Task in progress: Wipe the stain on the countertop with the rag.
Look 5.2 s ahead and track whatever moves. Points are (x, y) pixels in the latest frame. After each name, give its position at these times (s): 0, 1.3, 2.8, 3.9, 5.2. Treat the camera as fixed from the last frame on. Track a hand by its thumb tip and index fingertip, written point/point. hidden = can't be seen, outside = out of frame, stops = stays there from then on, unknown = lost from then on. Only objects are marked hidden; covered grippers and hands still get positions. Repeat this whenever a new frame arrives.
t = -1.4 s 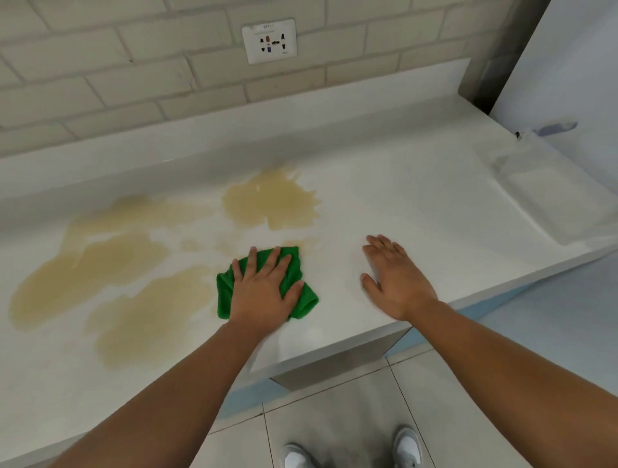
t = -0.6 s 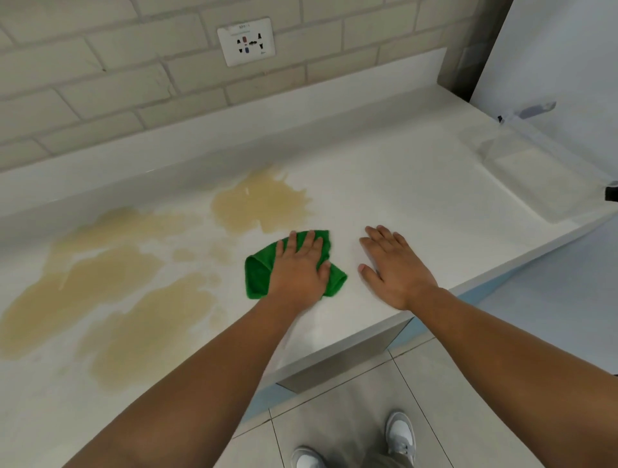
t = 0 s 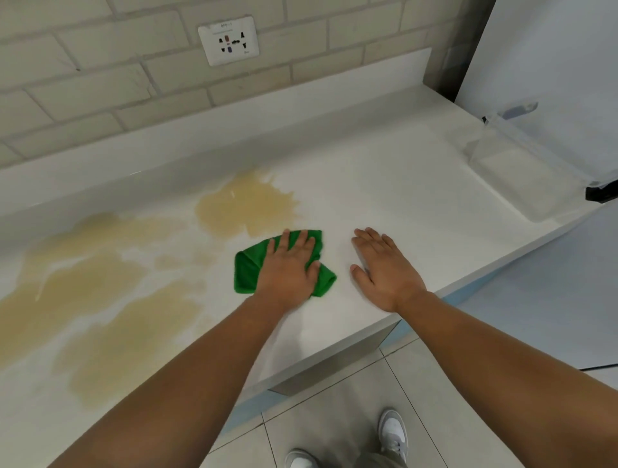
green rag: (283, 263) (330, 261) (260, 265) (259, 253) (247, 210)
left hand: (318, 260)/(311, 234) (363, 264)/(360, 242) (287, 256)/(280, 238) (274, 259)/(268, 246) (269, 202)/(266, 191)
right hand: (355, 264)/(355, 235) (379, 269)/(375, 240) (361, 220)/(353, 214) (330, 210)/(326, 197) (330, 209)/(326, 198)

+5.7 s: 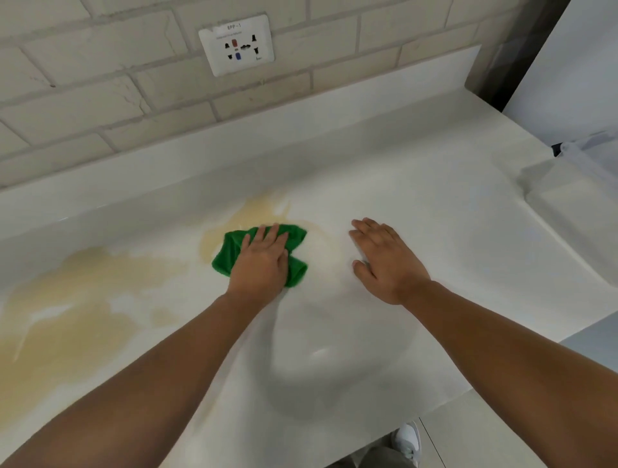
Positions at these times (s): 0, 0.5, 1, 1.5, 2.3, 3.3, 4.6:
green rag: (261, 254) (258, 266) (294, 274) (330, 271) (336, 259) (334, 247) (239, 227)
left hand: (282, 250)/(283, 233) (274, 268)/(280, 250) (306, 284)/(318, 266) (347, 284)/(360, 266) (350, 269)/(355, 254) (358, 242)/(354, 223) (260, 220)/(263, 201)
right hand: (357, 259)/(354, 230) (357, 259)/(354, 230) (364, 255)/(362, 224) (382, 242)/(377, 225) (435, 251)/(435, 220) (400, 225)/(390, 212) (313, 220)/(316, 200)

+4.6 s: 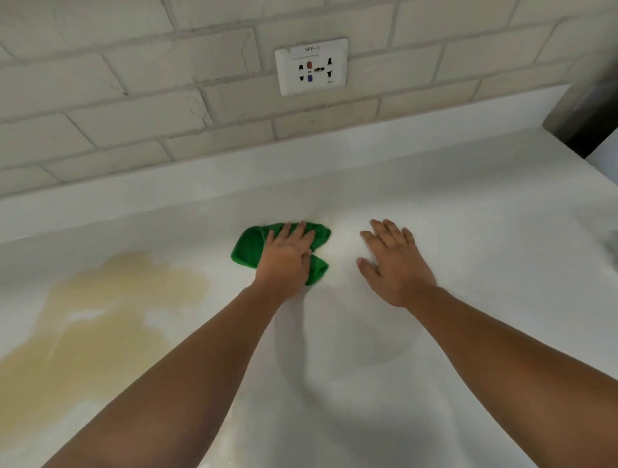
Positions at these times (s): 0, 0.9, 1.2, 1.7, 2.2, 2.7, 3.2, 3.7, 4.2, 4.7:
green rag: (282, 252) (290, 270) (278, 218) (285, 285) (303, 287) (308, 259) (216, 223) (314, 201) (247, 210) (309, 197)
left hand: (305, 248)/(310, 227) (304, 282)/(314, 267) (304, 214)/(303, 198) (309, 291)/(306, 265) (337, 294)/(333, 265) (346, 265)/(340, 237) (238, 215)/(227, 201) (343, 201)/(341, 183) (276, 201)/(265, 186) (332, 197)/(330, 179)
right hand: (363, 258)/(366, 234) (358, 255)/(371, 227) (356, 255)/(370, 227) (359, 251)/(370, 226) (359, 252)/(371, 227) (358, 253)/(369, 225) (350, 222)/(359, 203) (351, 218)/(368, 192) stops

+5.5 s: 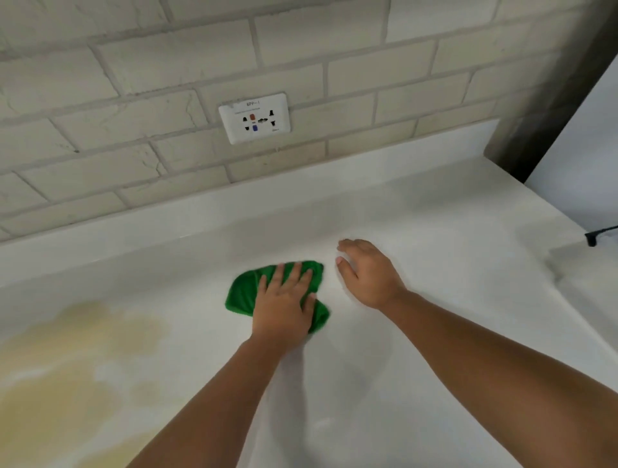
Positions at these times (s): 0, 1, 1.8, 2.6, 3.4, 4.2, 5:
green rag: (279, 294) (357, 406) outside outside outside outside outside
left hand: (312, 293)/(308, 268) (383, 424)/(380, 381) outside/(358, 446) outside outside outside/(180, 457) outside
right hand: (341, 261)/(341, 250) (489, 370)/(472, 328) (438, 425)/(405, 367) outside/(239, 435) outside/(246, 423) stops

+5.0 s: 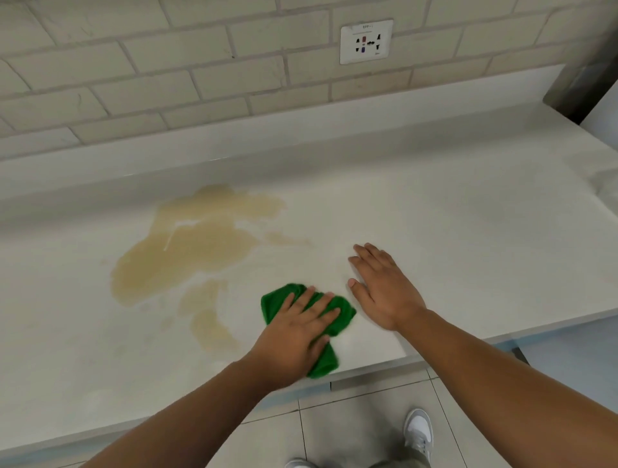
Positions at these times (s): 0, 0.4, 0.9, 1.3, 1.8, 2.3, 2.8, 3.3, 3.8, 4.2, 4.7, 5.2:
green rag: (308, 324) (285, 262) (263, 257) (308, 297) (307, 268) (280, 233) (271, 238) (344, 313) (398, 322) (336, 305) (307, 339) (480, 302)
left hand: (327, 335)/(336, 308) (310, 259)/(306, 238) (285, 254)/(283, 237) (330, 304)/(332, 279) (328, 273)/(329, 249) (302, 231)/(297, 214) (292, 236)/(286, 221) (365, 321)/(362, 296) (421, 330)/(414, 304) (370, 299)/(351, 275) (344, 345)/(333, 315) (523, 331)/(506, 301)
right hand: (354, 277)/(352, 255) (353, 278)/(352, 255) (350, 279)/(355, 250) (347, 283)/(356, 253) (355, 247)/(362, 224) (354, 245)/(359, 223) (358, 241)/(359, 223) (430, 277)/(419, 256) (458, 295)/(443, 264) (432, 289)/(410, 264) (442, 296)/(430, 279) (574, 306)/(555, 286)

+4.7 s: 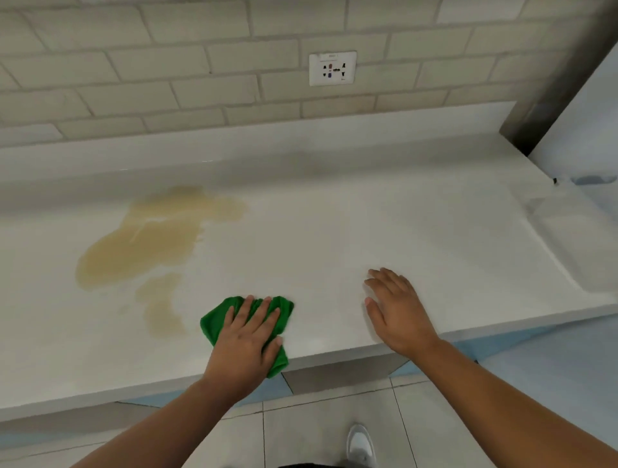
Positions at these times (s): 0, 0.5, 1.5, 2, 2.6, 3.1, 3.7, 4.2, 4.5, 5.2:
green rag: (248, 331) (410, 308) (141, 365) (164, 344) (159, 340) (138, 304) (145, 294) (128, 311) (181, 317) (179, 319)
left hand: (280, 338)/(276, 311) (442, 335)/(434, 308) (164, 365)/(169, 340) (187, 347)/(195, 322) (178, 348)/(192, 319) (166, 302)/(168, 278) (171, 293)/(174, 272) (148, 313)/(162, 290) (199, 326)/(214, 300) (194, 328)/(210, 306)
right hand: (370, 298)/(367, 284) (480, 313)/(472, 296) (254, 331)/(253, 303) (221, 326)/(236, 299) stops

